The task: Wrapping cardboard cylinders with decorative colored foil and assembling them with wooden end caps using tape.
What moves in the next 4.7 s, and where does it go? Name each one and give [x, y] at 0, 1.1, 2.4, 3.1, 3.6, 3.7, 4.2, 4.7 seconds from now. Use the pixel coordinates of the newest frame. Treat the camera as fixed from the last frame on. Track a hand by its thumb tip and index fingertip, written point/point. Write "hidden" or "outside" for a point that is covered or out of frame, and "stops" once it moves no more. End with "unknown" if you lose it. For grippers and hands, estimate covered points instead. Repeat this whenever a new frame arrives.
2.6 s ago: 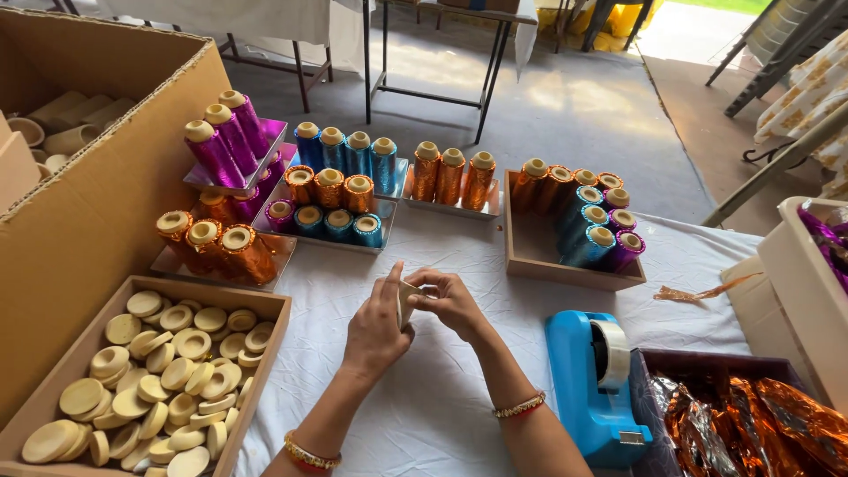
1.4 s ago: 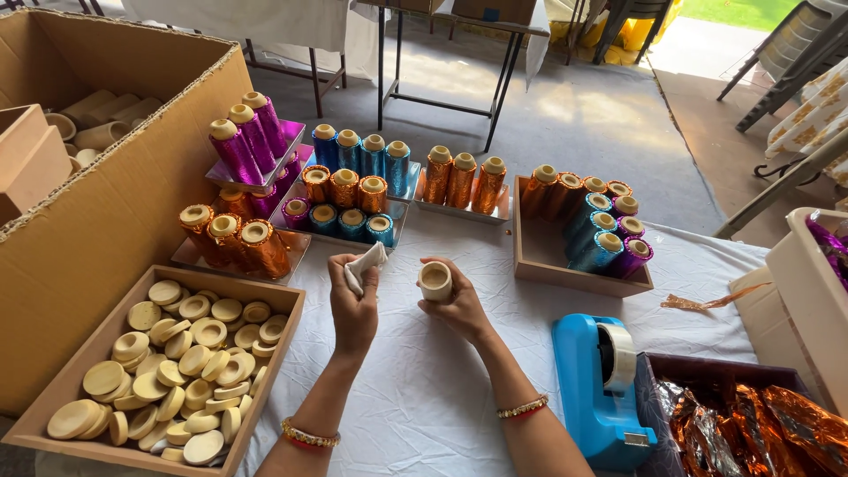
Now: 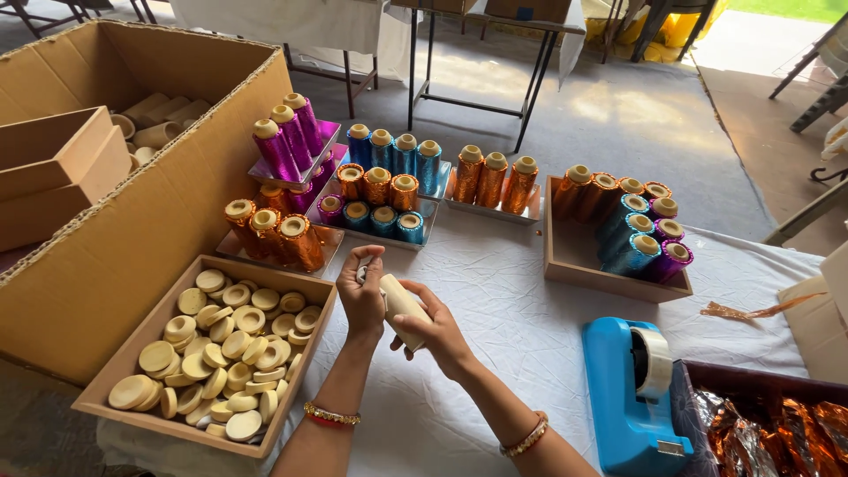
small white cloth: [362, 274] [357, 267] [349, 273] [353, 271] [359, 274] [361, 273] [364, 273] [376, 286]
right hand: [399, 320]/[392, 287] [388, 325]/[398, 281] [388, 328]/[394, 286] [384, 331]/[393, 284] [384, 327]/[399, 277] [396, 320]/[389, 300] [403, 314]/[388, 307] [408, 317]/[394, 307]

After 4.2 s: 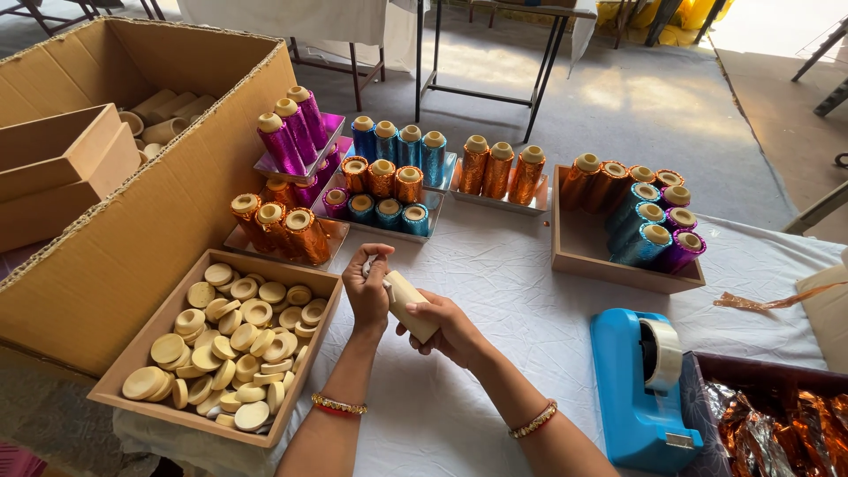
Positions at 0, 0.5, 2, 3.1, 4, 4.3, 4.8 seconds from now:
plain beige cardboard cylinder: [412, 307] [418, 305] [441, 287] [454, 266] [441, 280] [462, 268] [455, 273]
small white cloth: [370, 266] [382, 279] hidden [438, 309] [416, 299] [426, 277] [418, 276]
left hand: [382, 254]/[390, 254] [368, 252]/[378, 245] [448, 311]/[437, 242] [445, 301]/[445, 276] [405, 260]/[433, 265] [404, 261]/[428, 257] [397, 259]/[421, 258]
right hand: [408, 306]/[394, 300] [413, 309]/[400, 299] [448, 281]/[446, 278] [440, 286]/[466, 236] [427, 296]/[447, 257] [445, 279]/[471, 249] [436, 288]/[461, 255]

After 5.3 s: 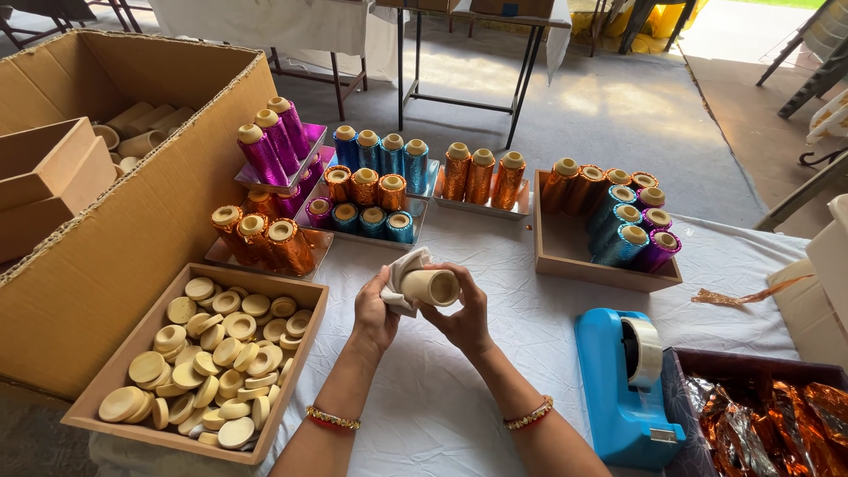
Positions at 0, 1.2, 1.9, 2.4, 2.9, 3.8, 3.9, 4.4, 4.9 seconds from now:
plain beige cardboard cylinder: [431, 286] [433, 288] [416, 294] [421, 302] [404, 310] [394, 311] [396, 312] [394, 312] [391, 306]
small white cloth: [401, 281] [394, 262] [398, 264] [394, 279] [366, 277] [355, 273] stops
left hand: [381, 267]/[402, 267] [373, 261]/[395, 247] [399, 266]/[406, 250] [410, 268]/[410, 258] [380, 263]/[386, 260] [366, 258]/[372, 253] [368, 260]/[374, 254] [365, 262]/[371, 256] [362, 260]/[367, 254]
right hand: [413, 305]/[433, 267] [415, 303]/[429, 263] [407, 312]/[417, 266] [407, 310]/[412, 276] [402, 314]/[394, 285] [382, 333]/[389, 281] stops

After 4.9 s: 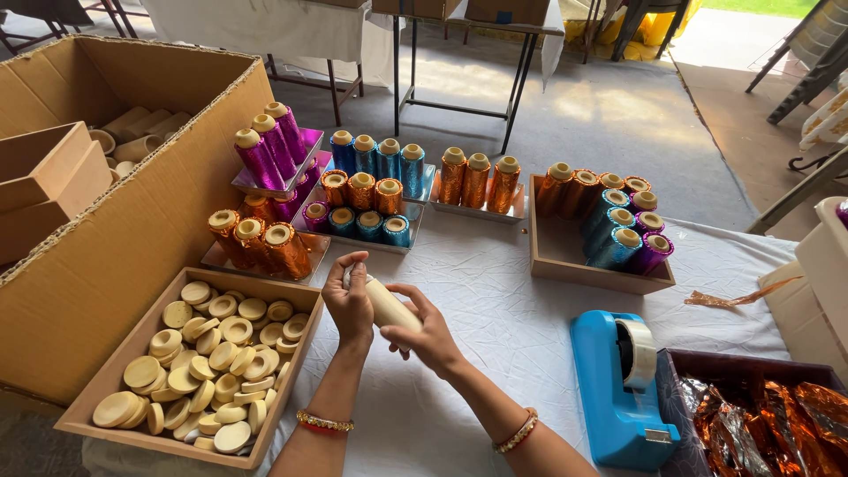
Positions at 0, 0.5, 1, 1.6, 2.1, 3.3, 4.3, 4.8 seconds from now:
right hand: [383, 337]/[386, 289] [382, 337]/[385, 290] [382, 334]/[389, 283] [389, 320]/[383, 294] [390, 322]/[379, 296] [379, 330]/[388, 283] [397, 309]/[377, 290] [392, 315]/[376, 295]

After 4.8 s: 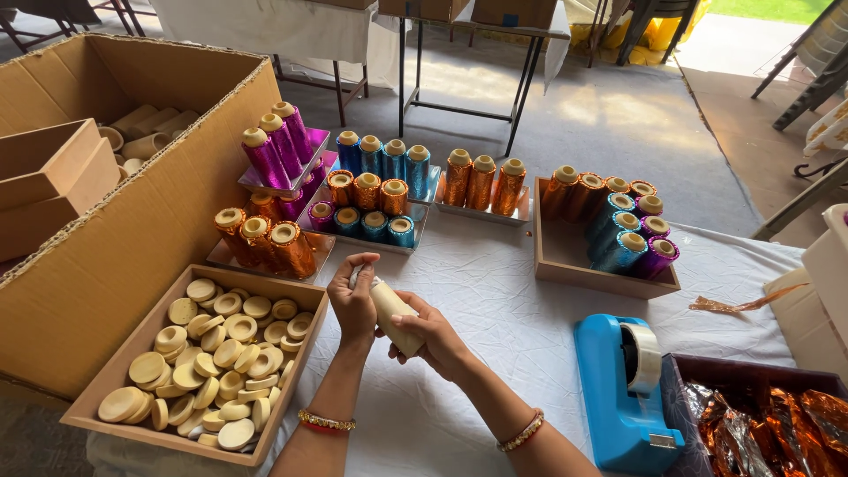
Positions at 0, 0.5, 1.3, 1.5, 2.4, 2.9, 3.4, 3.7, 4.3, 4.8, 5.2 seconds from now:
plain beige cardboard cylinder: [398, 318] [398, 319] [435, 295] [455, 290] [427, 293] [433, 295] [429, 301] [469, 265] [457, 271] stops
small white cloth: [356, 277] [361, 276] [391, 255] [458, 266] [406, 298] [426, 272] [412, 281] [381, 277] [384, 269] [391, 288] [395, 311]
left hand: [367, 264]/[376, 259] [372, 263]/[380, 260] [371, 261]/[372, 238] [439, 305]/[464, 270] [415, 314]/[414, 292] [431, 282]/[430, 269] [421, 275]/[419, 270] [369, 254]/[381, 253] [378, 269]/[381, 254] [395, 277]/[388, 254] [404, 289]/[396, 276]
right hand: [397, 315]/[381, 295] [395, 315]/[377, 310] [434, 282]/[450, 262] [455, 276]/[454, 273] [403, 318]/[419, 266] [417, 302]/[426, 265] [425, 310]/[424, 272] [443, 280]/[467, 254] [454, 287]/[477, 242] [424, 299]/[421, 281] [458, 296]/[474, 253]

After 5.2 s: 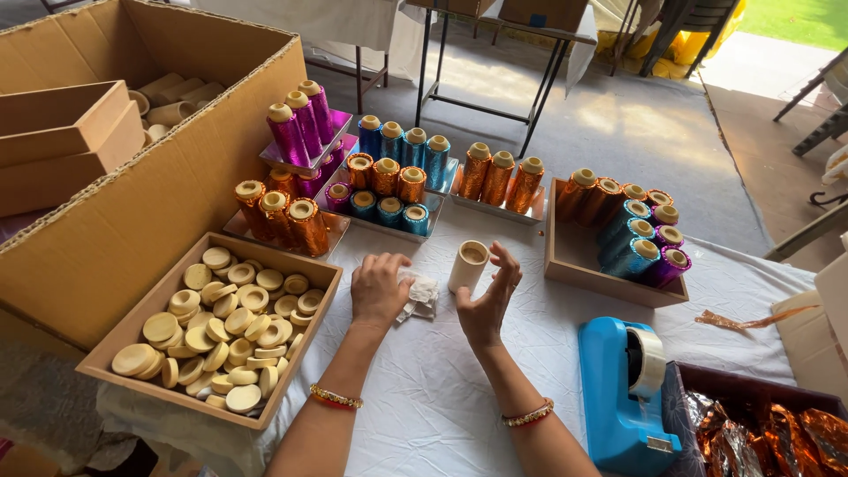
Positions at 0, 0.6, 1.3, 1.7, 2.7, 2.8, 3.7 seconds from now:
plain beige cardboard cylinder: [468, 268] [469, 266] [464, 269] [472, 285] [484, 293] stops
small white cloth: [417, 295] [446, 319] stops
left hand: [415, 279]/[407, 265] [421, 269]/[410, 273] [384, 340]/[397, 298] [442, 306]/[454, 273] [432, 283]/[445, 259] stops
right hand: [468, 289]/[488, 248] [449, 285]/[473, 262] [443, 292]/[468, 267] [456, 308]/[496, 266] outside outside outside

